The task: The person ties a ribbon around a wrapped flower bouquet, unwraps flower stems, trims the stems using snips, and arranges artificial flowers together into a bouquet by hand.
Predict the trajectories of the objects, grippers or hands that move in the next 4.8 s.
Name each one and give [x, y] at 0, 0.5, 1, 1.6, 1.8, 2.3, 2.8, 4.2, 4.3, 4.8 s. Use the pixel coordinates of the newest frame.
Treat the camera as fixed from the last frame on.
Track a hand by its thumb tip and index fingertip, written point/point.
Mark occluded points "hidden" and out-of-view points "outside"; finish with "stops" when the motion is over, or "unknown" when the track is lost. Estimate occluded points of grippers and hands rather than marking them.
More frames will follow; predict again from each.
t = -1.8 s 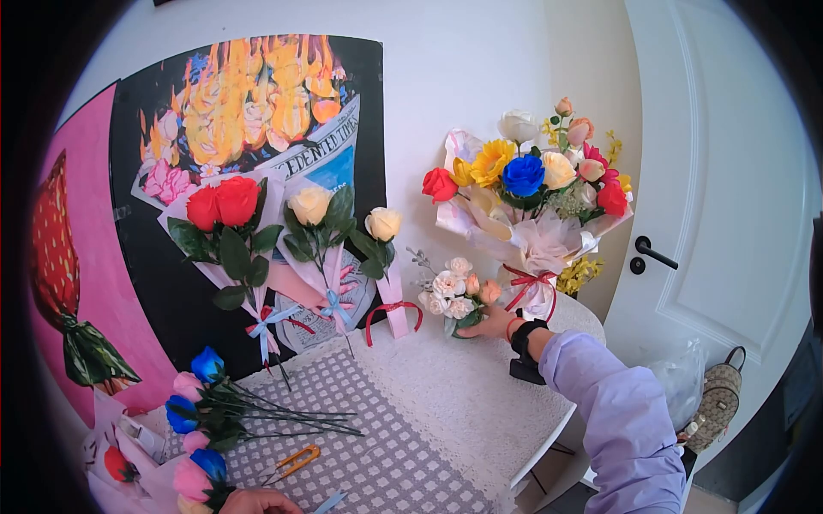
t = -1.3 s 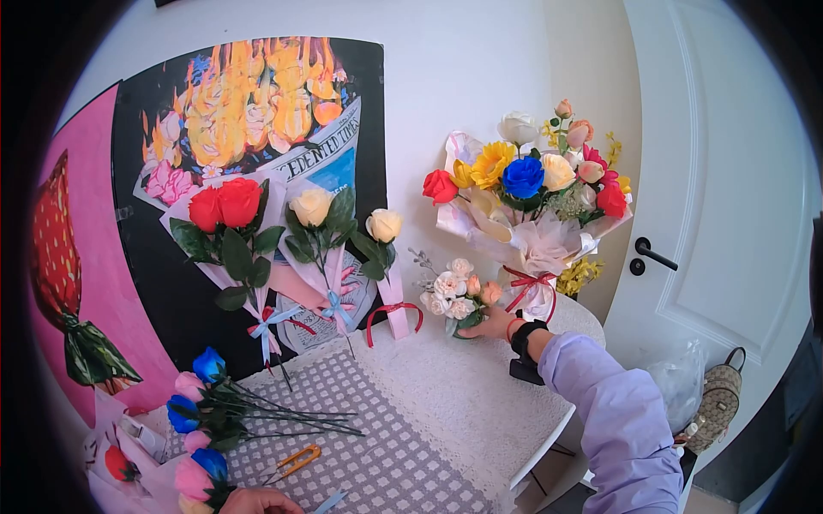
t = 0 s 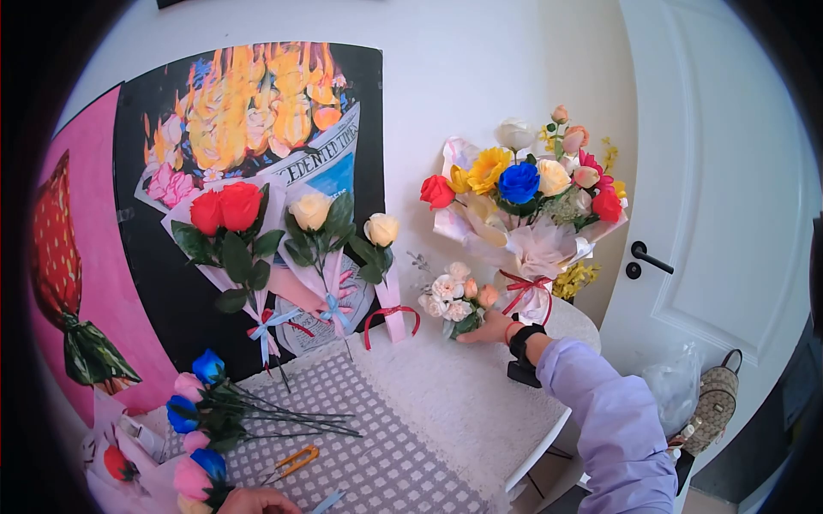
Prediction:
bunch of pink, cream and blue roses: [212, 490] [215, 496] [213, 499] [202, 478] [194, 478] [139, 458] [167, 470] [177, 468] stops
light blue ribbon: [328, 502] outside outside outside outside [227, 511] [244, 513] outside stops
left hand: outside outside outside outside outside [210, 505]/[211, 501] [224, 506]/[224, 498] outside/[234, 507] stops
right hand: [459, 339]/[473, 318] [383, 491]/[381, 471] outside outside outside outside [252, 497]/[252, 493] [246, 504]/[249, 503] stops

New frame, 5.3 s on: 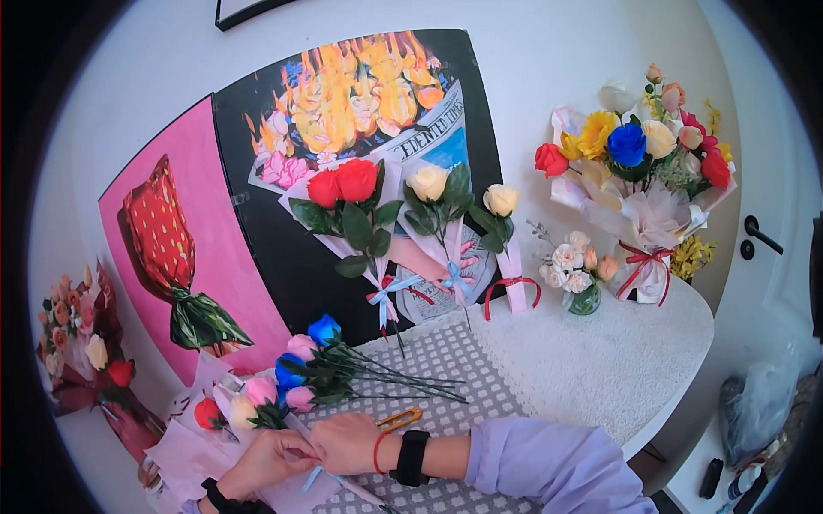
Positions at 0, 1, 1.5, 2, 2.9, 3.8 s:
bunch of pink, cream and blue roses: [269, 416] [266, 418] [263, 420] [261, 420] [259, 420] [250, 420]
left hand: [315, 464]/[315, 458] [311, 466]/[312, 458] [309, 469]/[309, 459] [314, 468]/[317, 460] [308, 461]/[314, 460] [285, 440]/[288, 443]

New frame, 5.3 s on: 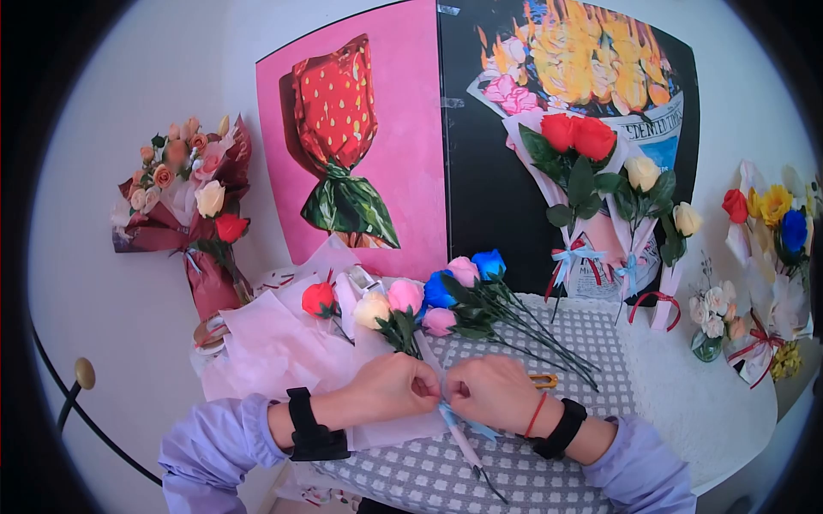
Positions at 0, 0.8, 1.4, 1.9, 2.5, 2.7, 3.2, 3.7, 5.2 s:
bunch of pink, cream and blue roses: [401, 333] [402, 336] [403, 332] [403, 332] [406, 333] [406, 333] [380, 291] [364, 193] [369, 138]
light blue ribbon: [449, 412] [445, 415] [440, 404] [441, 400] [457, 403] [452, 396] [433, 377] [460, 323] [509, 397]
rolled pink paper stem wrap: [459, 437] [456, 440] [453, 435] [453, 433] [471, 422] [474, 425] [441, 381] [437, 296] [437, 252]
left hand: [435, 405]/[431, 396] [432, 407]/[429, 398] [426, 403]/[424, 397] [430, 406]/[428, 401] [416, 390]/[418, 383] [415, 387]/[418, 378] [414, 339]/[417, 348] [407, 236]/[413, 249] [390, 154]/[413, 171]
right hand: [459, 395]/[459, 397] [451, 402]/[453, 400] [452, 402]/[455, 398] [454, 396]/[460, 393] [471, 378]/[481, 374] [460, 408]/[485, 402] [449, 411]/[471, 402] [463, 374]/[479, 366] [481, 352]/[490, 354]

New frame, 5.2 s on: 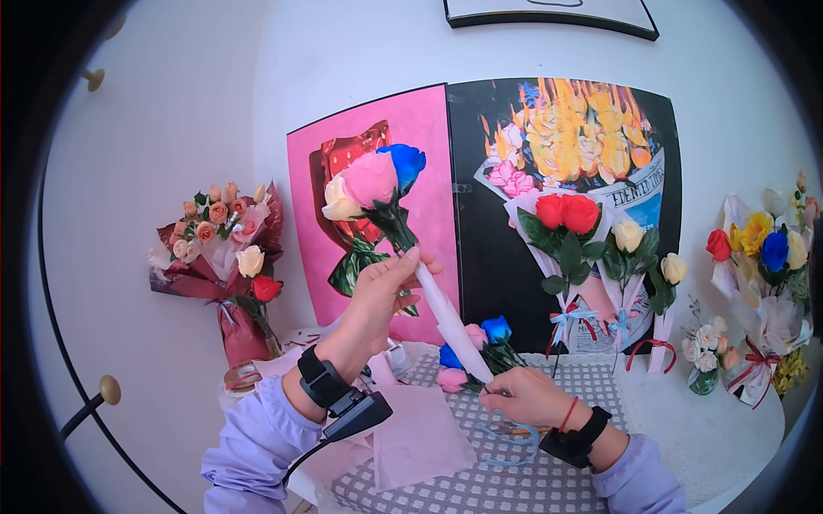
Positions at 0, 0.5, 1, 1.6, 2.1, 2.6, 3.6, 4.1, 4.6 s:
bunch of pink, cream and blue roses: [396, 231] [386, 230] [429, 229] [327, 223] [288, 243] [393, 270] [398, 231] [350, 218] [347, 210]
light blue ribbon: [511, 439] [511, 439] [511, 439] [511, 439] [511, 439] [511, 439] [515, 435] [496, 414] hidden
rolled pink paper stem wrap: [450, 321] [442, 318] [477, 340] [482, 365] [445, 424] stops
left hand: [414, 249]/[430, 260] [405, 246]/[415, 251] [439, 245]/[459, 253] [335, 228]/[352, 227] [296, 247]/[311, 250] [405, 278]/[424, 280] [393, 244]/[419, 239] [339, 230]/[366, 222] [326, 227]/[349, 220]
right hand: [486, 400]/[494, 402] [486, 397]/[486, 387] [492, 355]/[478, 360] [505, 365]/[506, 371] [471, 406]/[466, 394] [589, 353]/[589, 343] [529, 422]/[526, 418] [507, 397]/[496, 396] [422, 384]/[421, 385]

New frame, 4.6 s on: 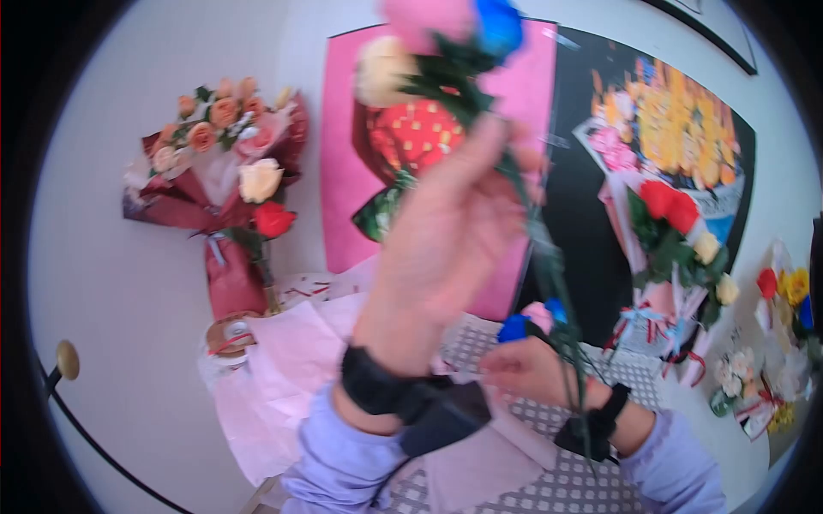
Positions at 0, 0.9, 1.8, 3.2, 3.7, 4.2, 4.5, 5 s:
bunch of pink, cream and blue roses: [482, 116] [548, 170] [568, 212] [574, 219] [578, 219] [577, 226] [575, 227] [576, 237]
yellow snips: [584, 428] [585, 425] [617, 295] [582, 327] stops
left hand: [473, 127]/[517, 128] [562, 188]/[575, 200] [587, 233]/[587, 234] [590, 244]/[585, 241] [598, 246]/[587, 249] [601, 253]/[589, 249] [602, 256]/[585, 250] [602, 267]/[585, 259]
right hand: [493, 378]/[489, 377] [585, 438]/[592, 426] [637, 305]/[616, 322] [604, 330]/[591, 357] stops

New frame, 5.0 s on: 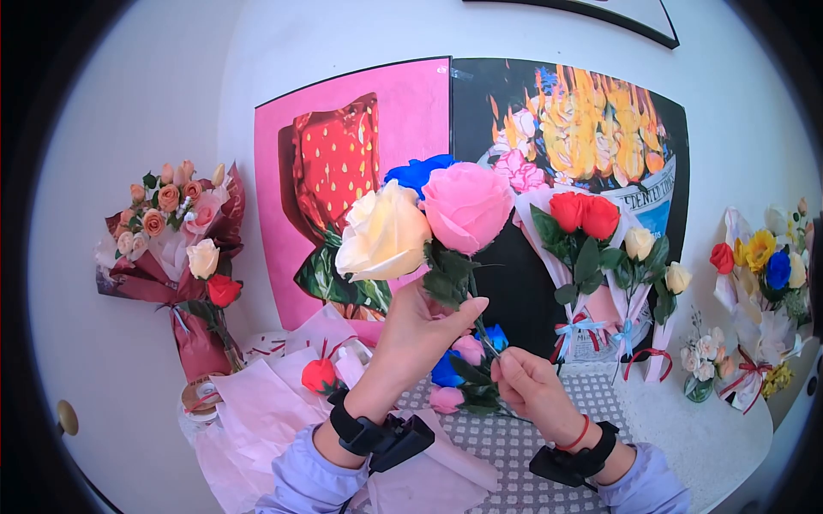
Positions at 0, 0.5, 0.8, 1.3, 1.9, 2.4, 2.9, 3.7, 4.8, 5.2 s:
bunch of pink, cream and blue roses: [453, 279] [446, 273] [440, 266] [440, 268] [435, 263] [440, 267] [444, 268] [446, 273] [452, 285] [453, 284]
yellow snips: [495, 355] [494, 355] [494, 354] [496, 354] [497, 353] [495, 355] [494, 354] [498, 354] [503, 348] [534, 356]
left hand: [482, 302]/[467, 297] [475, 296]/[462, 304] [472, 289]/[462, 295] [475, 291]/[465, 297] [469, 287]/[458, 293] [474, 291]/[463, 297] [477, 294]/[467, 300] [480, 300]/[468, 300] [485, 306]/[470, 311] [489, 303]/[475, 306]
right hand: [504, 356]/[497, 383] [505, 354]/[497, 380] [504, 356]/[498, 381] [504, 356]/[501, 381] [506, 355]/[502, 381] [505, 357]/[500, 383] [503, 361]/[501, 379] [504, 364]/[506, 372] [512, 350]/[508, 375] [506, 363]/[510, 347]

